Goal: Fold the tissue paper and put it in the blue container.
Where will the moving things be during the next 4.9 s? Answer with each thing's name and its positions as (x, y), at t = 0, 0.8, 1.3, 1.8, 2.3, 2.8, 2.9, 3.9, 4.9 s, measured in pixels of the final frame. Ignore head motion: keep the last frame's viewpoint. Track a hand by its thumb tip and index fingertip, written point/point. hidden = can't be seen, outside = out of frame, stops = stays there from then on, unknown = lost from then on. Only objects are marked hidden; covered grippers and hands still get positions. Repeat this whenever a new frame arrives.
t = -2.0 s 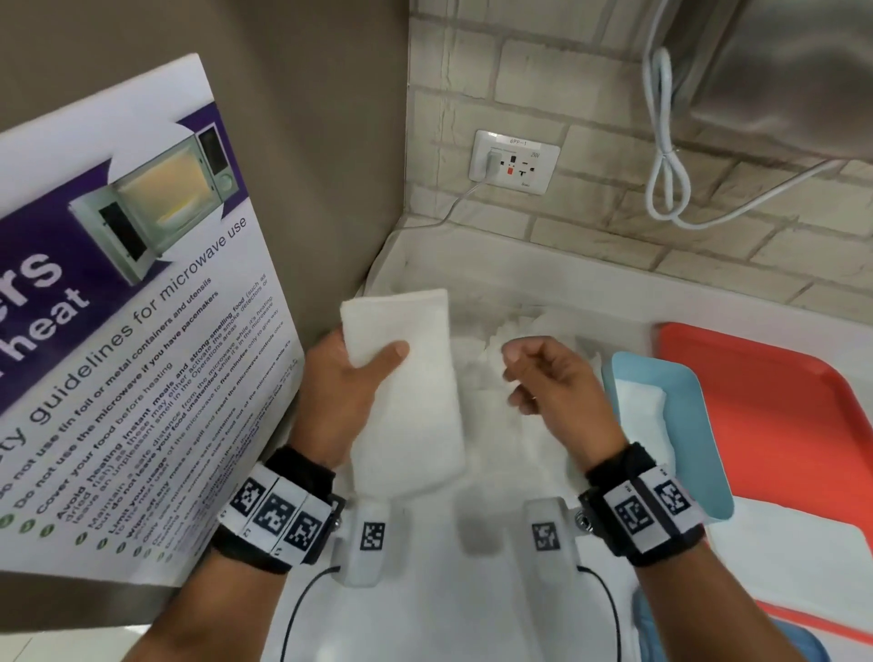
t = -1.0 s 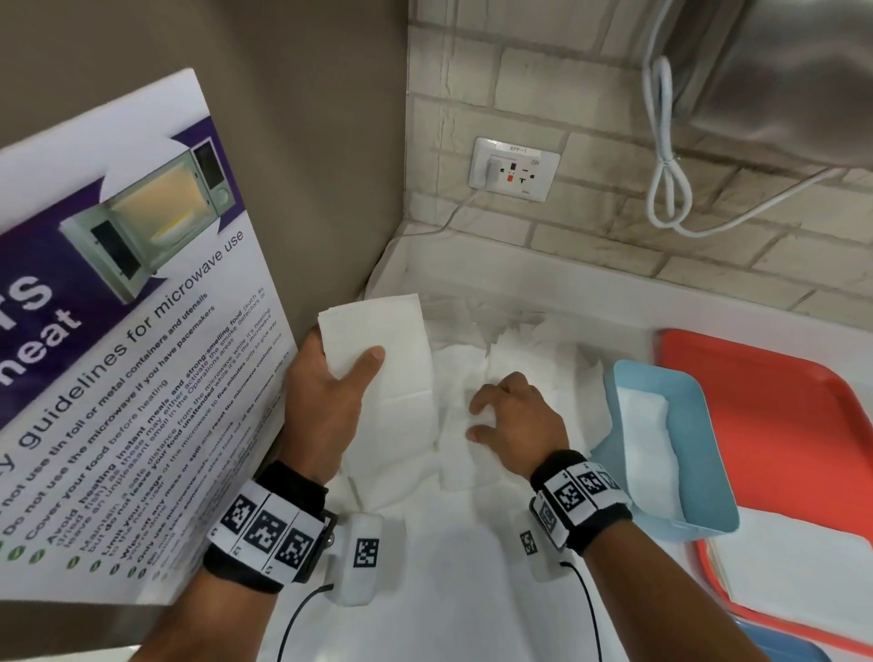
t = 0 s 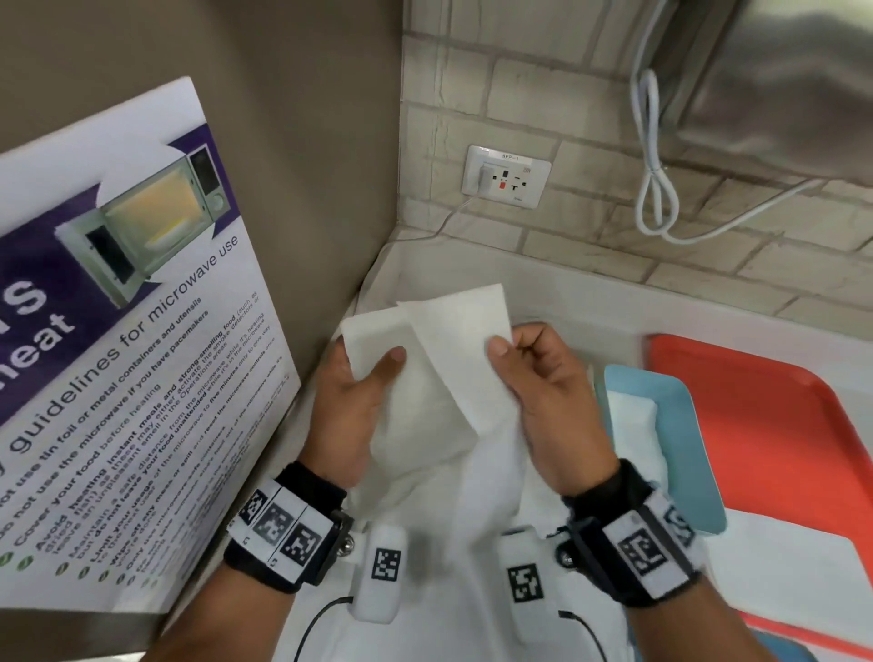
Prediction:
stack of folded white tissues: (405, 396) (433, 396) (413, 413) (398, 400) (396, 395) (398, 401) (410, 400) (435, 407) (405, 408)
white tissue sheet: (471, 375) (435, 393) (415, 413) hidden hidden hidden hidden hidden hidden
white tissue sheet: hidden hidden hidden (494, 419) (492, 422) (489, 354) (489, 358) (436, 400) hidden
left hand: (406, 346)/(390, 324) (425, 352)/(423, 341) (420, 381)/(386, 344) (395, 367)/(373, 341) (390, 371)/(372, 343) (395, 364)/(387, 339) (393, 361)/(391, 343) (389, 342)/(419, 344) (412, 387)/(378, 337)
right hand: (485, 341)/(500, 357) (467, 361)/(479, 374) (426, 419)/(430, 402) (500, 401)/(503, 364) (504, 389)/(508, 377) (526, 322)/(522, 323) (515, 331)/(509, 330) (467, 358)/(480, 382) (473, 393)/(482, 397)

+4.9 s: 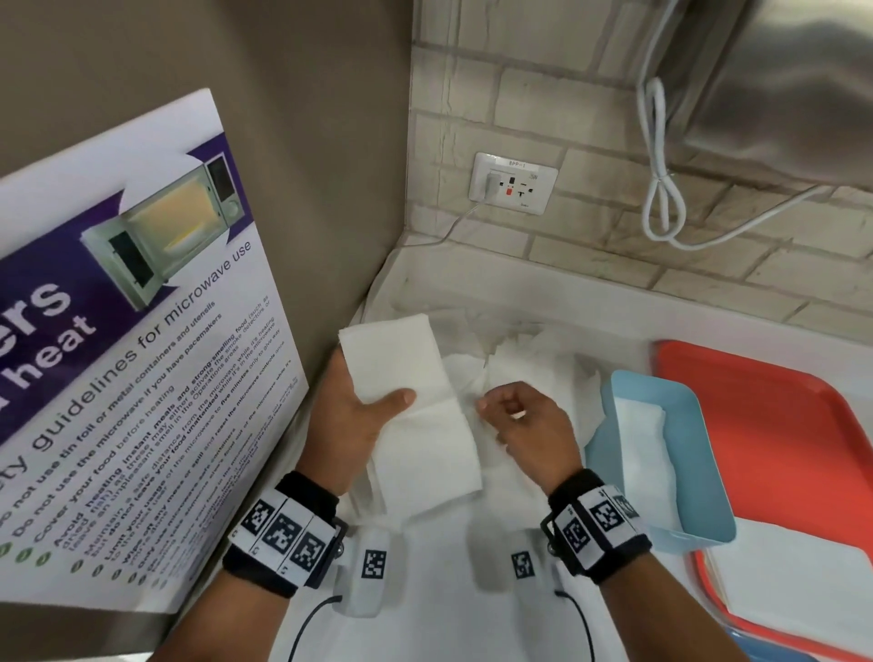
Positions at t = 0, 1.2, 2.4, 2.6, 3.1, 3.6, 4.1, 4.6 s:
stack of folded white tissues: (412, 412) (398, 394) (437, 410) (442, 423) (465, 473) (468, 477) (457, 490) (470, 498)
white tissue sheet: (507, 437) (552, 379) (439, 410) hidden hidden hidden hidden hidden
left hand: (419, 391)/(385, 342) (390, 373)/(376, 333) (419, 372)/(424, 348) (416, 379)/(422, 354) (422, 466)/(421, 431) (422, 465)/(423, 459) (430, 483)/(433, 477) (419, 491)/(410, 490)
right hand: (479, 398)/(488, 402) (579, 346)/(581, 353) (444, 431)/(478, 364) (469, 460)/(483, 425) (506, 473)/(520, 468) (514, 488)/(531, 485) (476, 487)/(482, 477) (518, 513)/(511, 494)

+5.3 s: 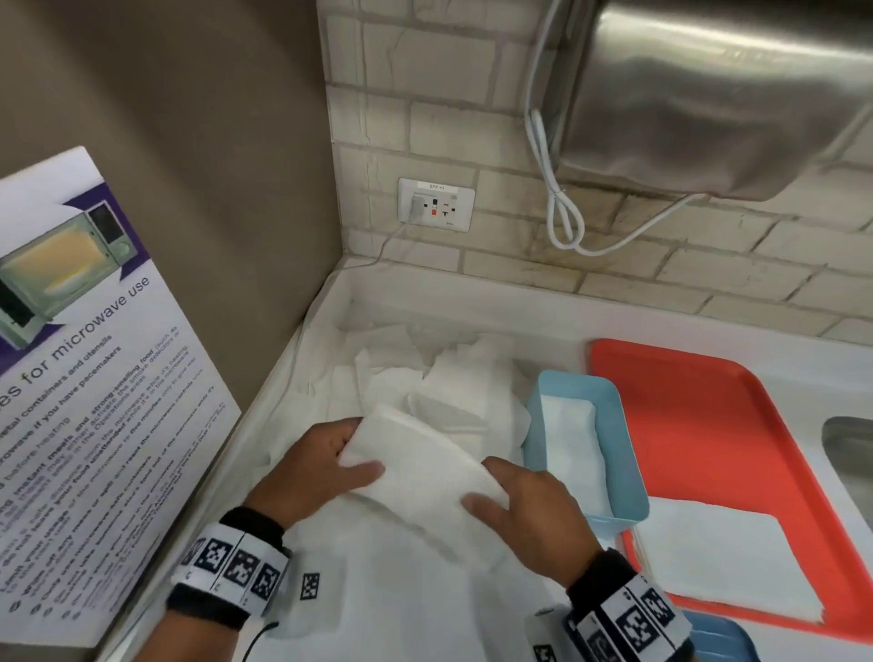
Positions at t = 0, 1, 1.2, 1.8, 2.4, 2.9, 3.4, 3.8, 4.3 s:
stack of folded white tissues: (426, 480) (576, 446) (576, 447) (598, 448) (593, 448) (574, 446) stops
stack of folded white tissues: hidden hidden hidden hidden hidden hidden (451, 483) (439, 484) (449, 433)
left hand: (382, 466)/(388, 439) (551, 384)/(571, 368) (552, 385)/(565, 373) (575, 442)/(582, 432) (575, 437)/(583, 435) (446, 383)/(412, 359) (414, 422)/(402, 424) (395, 457)/(394, 436) (452, 417)/(449, 403)
right hand: (461, 490)/(476, 483) (599, 485)/(597, 471) (599, 482)/(598, 472) (530, 505)/(568, 516) (542, 514)/(568, 523) (559, 468)/(567, 468) (453, 496)/(458, 430) (453, 453)/(461, 457) (439, 383)/(448, 367)

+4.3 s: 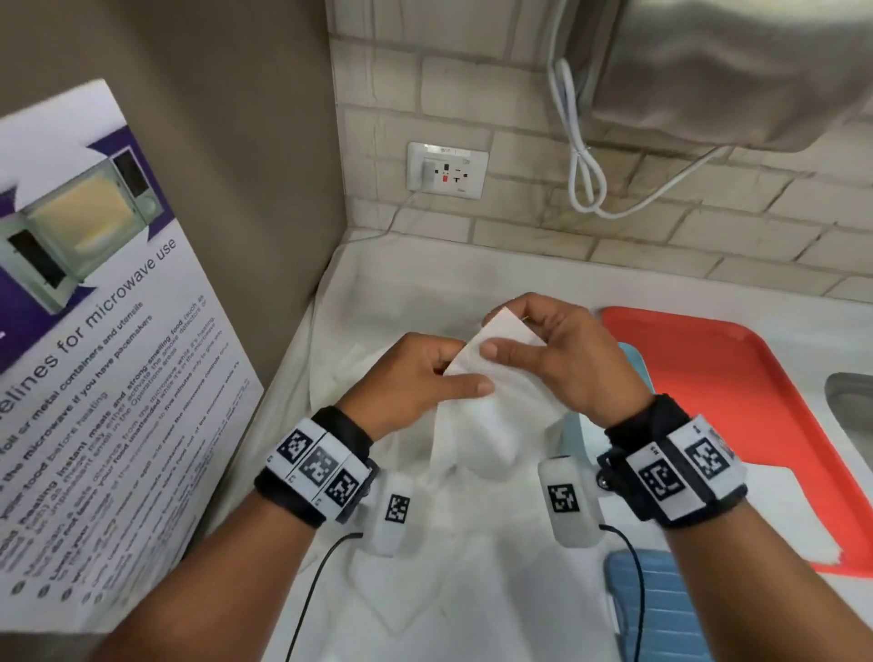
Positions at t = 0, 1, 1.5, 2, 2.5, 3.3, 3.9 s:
stack of folded white tissues: (491, 399) (433, 362) (402, 368) (395, 384) (395, 379) (389, 387) (426, 375)
white tissue sheet: hidden hidden (485, 416) (485, 416) (483, 417) (440, 385) (427, 375)
left hand: (493, 383)/(485, 371) (438, 337)/(437, 324) (402, 330)/(405, 324) (383, 336)/(393, 336) (385, 334)/(395, 334) (395, 328)/(424, 332) (409, 336)/(426, 325)
right hand: (480, 348)/(487, 332) (496, 308)/(493, 311) (469, 468)/(481, 437) (464, 424)/(519, 409) (471, 403)/(488, 407) (435, 340)/(436, 338) (441, 335)/(456, 326)

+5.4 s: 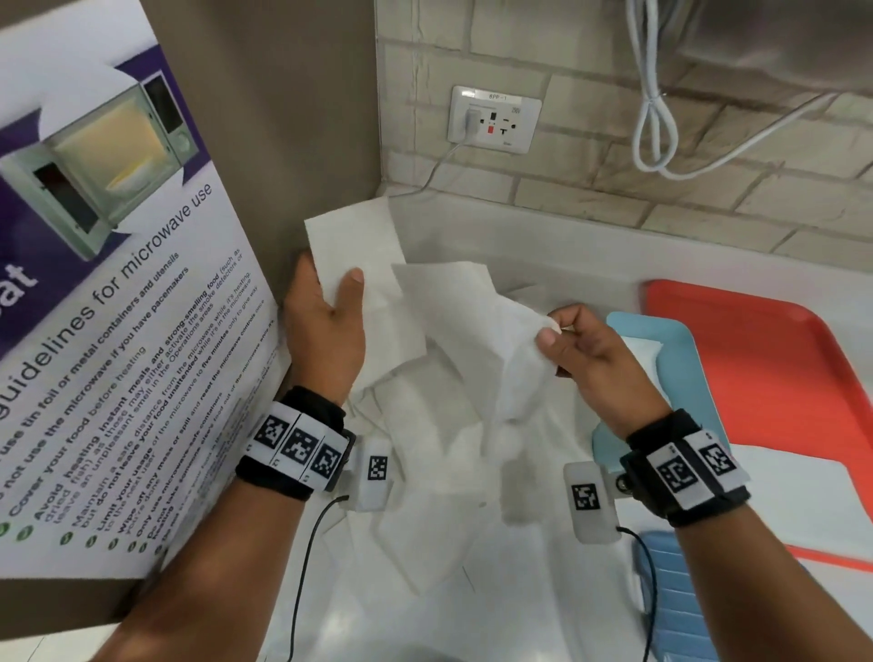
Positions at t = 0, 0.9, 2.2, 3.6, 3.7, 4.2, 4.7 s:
stack of folded white tissues: (366, 291) (431, 357) (456, 332) (473, 324) (477, 322) (488, 348) (488, 359)
white tissue sheet: (484, 338) (527, 354) (459, 329) (473, 326) (477, 325) (488, 348) (488, 359)
left hand: (358, 269)/(347, 248) (433, 262)/(452, 308) (410, 242)/(436, 253) (447, 246)/(434, 205) (452, 248)/(434, 205) (494, 286)/(491, 250) (490, 278)/(486, 271)
right hand: (533, 327)/(546, 339) (548, 297)/(573, 256) (475, 379)/(484, 354) (499, 302)/(481, 284) (510, 288)/(488, 277) (520, 293)/(495, 300) (526, 288)/(498, 305)

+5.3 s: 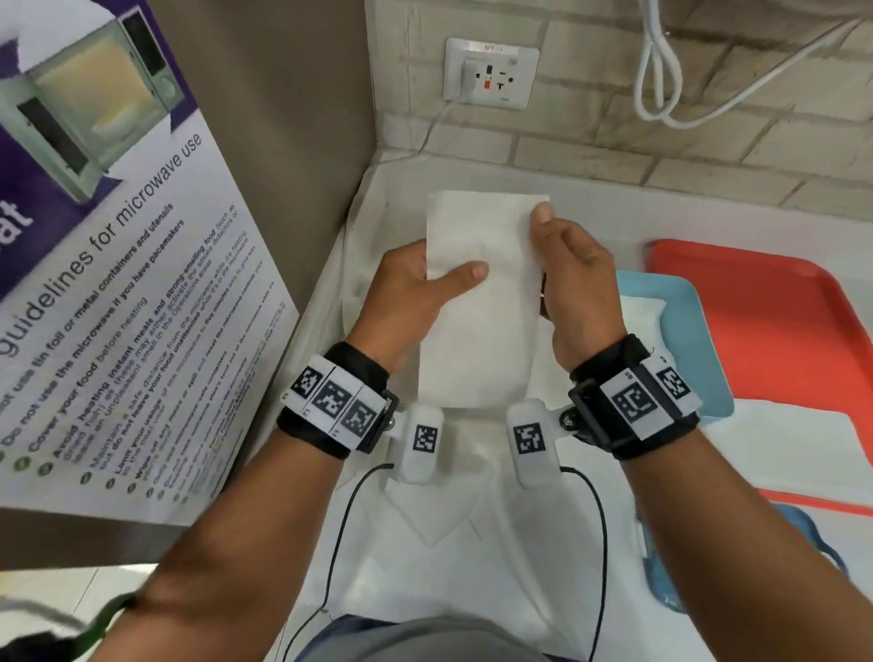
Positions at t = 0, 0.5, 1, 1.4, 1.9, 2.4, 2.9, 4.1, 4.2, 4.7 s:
stack of folded white tissues: (480, 300) (410, 270) (409, 271) (466, 256) (450, 322) (462, 308) (488, 291) (487, 292) (488, 289) (417, 254)
white tissue sheet: (436, 498) (436, 498) (497, 351) (522, 315) (496, 281) (496, 295) (489, 286) (486, 291) (488, 288) hidden
left hand: (475, 269)/(474, 250) (403, 242)/(385, 217) (396, 260)/(397, 206) (439, 264)/(480, 260) (487, 267)/(475, 282) (468, 250)/(475, 256) (462, 246)/(470, 230) (480, 284)/(470, 242) (476, 277)/(469, 240) (403, 243)/(377, 207)
right hand: (539, 209)/(517, 234) (433, 488)/(441, 450) (506, 327)/(518, 326) (555, 298)/(488, 265) (523, 264)/(521, 236) (507, 275)/(512, 235) (491, 262)/(518, 235) (515, 256)/(522, 250) (519, 251)/(523, 248) (510, 390)/(491, 366)

